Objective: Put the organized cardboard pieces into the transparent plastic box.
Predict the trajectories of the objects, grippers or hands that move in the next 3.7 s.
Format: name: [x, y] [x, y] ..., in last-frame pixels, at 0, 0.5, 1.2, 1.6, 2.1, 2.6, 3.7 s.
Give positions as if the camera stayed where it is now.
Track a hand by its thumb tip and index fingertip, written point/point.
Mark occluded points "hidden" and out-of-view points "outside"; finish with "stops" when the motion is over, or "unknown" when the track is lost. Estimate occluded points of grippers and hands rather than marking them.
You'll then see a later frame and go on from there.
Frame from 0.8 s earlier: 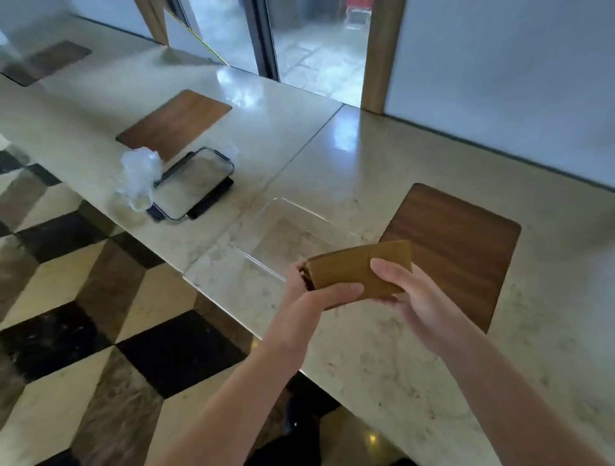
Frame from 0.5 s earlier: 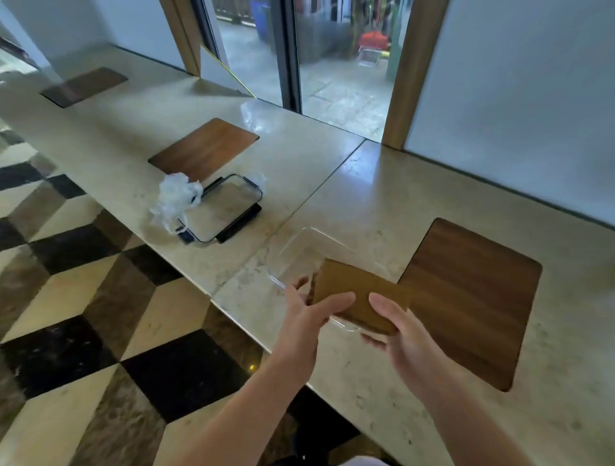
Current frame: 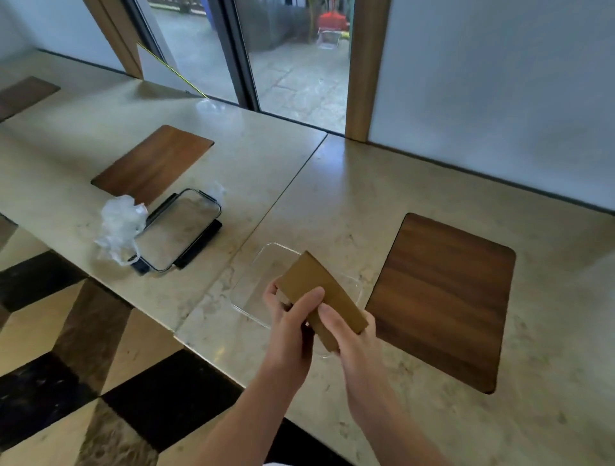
stack of brown cardboard pieces: [321, 300] [285, 287] [272, 275] [277, 274] [277, 281] [276, 282] [271, 278]
left hand: [327, 296]/[301, 279] [289, 277]/[293, 253] [277, 250]/[283, 249] [286, 249]/[288, 256] [281, 261]/[281, 277] [281, 263]/[276, 271] [267, 246]/[270, 260]
right hand: [316, 311]/[336, 301] [279, 273]/[295, 283] [262, 262]/[271, 267] [266, 255]/[281, 265] [269, 267]/[281, 277] [270, 272]/[280, 271] [265, 257]/[278, 271]

